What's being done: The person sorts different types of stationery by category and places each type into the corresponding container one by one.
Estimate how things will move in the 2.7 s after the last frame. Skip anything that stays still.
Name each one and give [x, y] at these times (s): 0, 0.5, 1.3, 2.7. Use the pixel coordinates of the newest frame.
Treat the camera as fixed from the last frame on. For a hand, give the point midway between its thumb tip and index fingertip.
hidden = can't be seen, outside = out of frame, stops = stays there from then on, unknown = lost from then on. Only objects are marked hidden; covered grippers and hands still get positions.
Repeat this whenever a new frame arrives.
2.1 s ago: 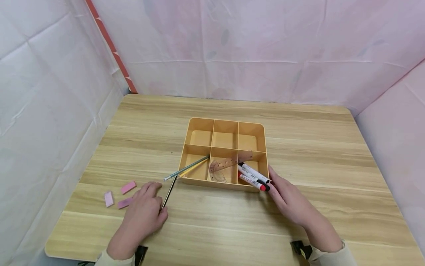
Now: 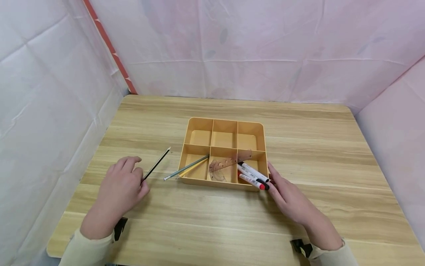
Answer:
black pencil: [153, 167] [171, 160] [174, 157] hidden
left hand: [142, 184] [156, 173] [161, 165] unknown

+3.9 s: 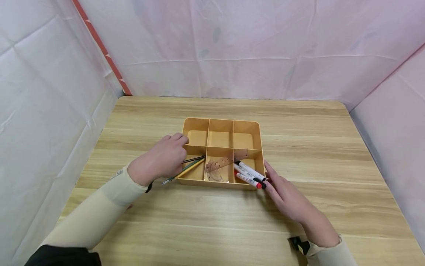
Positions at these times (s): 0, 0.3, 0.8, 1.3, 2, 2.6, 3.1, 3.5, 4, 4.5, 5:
left hand: [182, 164] [184, 163] [186, 160] [170, 159] [142, 173] [130, 183] [126, 189] [129, 190] [131, 191] [125, 195] [123, 195]

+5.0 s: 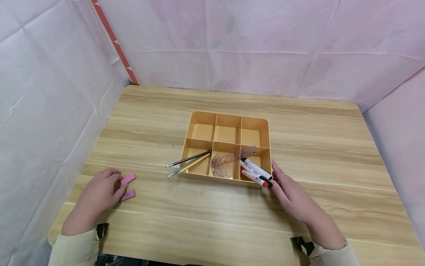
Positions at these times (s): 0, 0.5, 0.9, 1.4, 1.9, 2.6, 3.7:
bright pink eraser: [128, 179] [131, 175] [137, 167] [144, 156] [152, 148] [166, 139] [189, 134]
left hand: [128, 186] [130, 180] [135, 172] [141, 160] [150, 152] [164, 141] [190, 137]

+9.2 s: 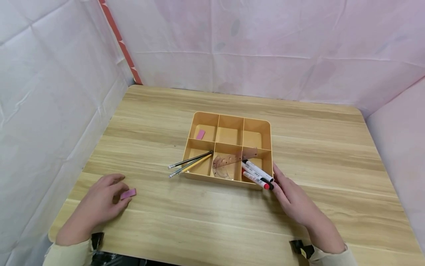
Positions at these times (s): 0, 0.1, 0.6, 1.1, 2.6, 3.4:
dark pink eraser: [128, 194] [128, 193] [128, 193] [129, 189] [157, 150] [175, 138]
left hand: [133, 198] [134, 198] [133, 198] [134, 193] [159, 154] [178, 141]

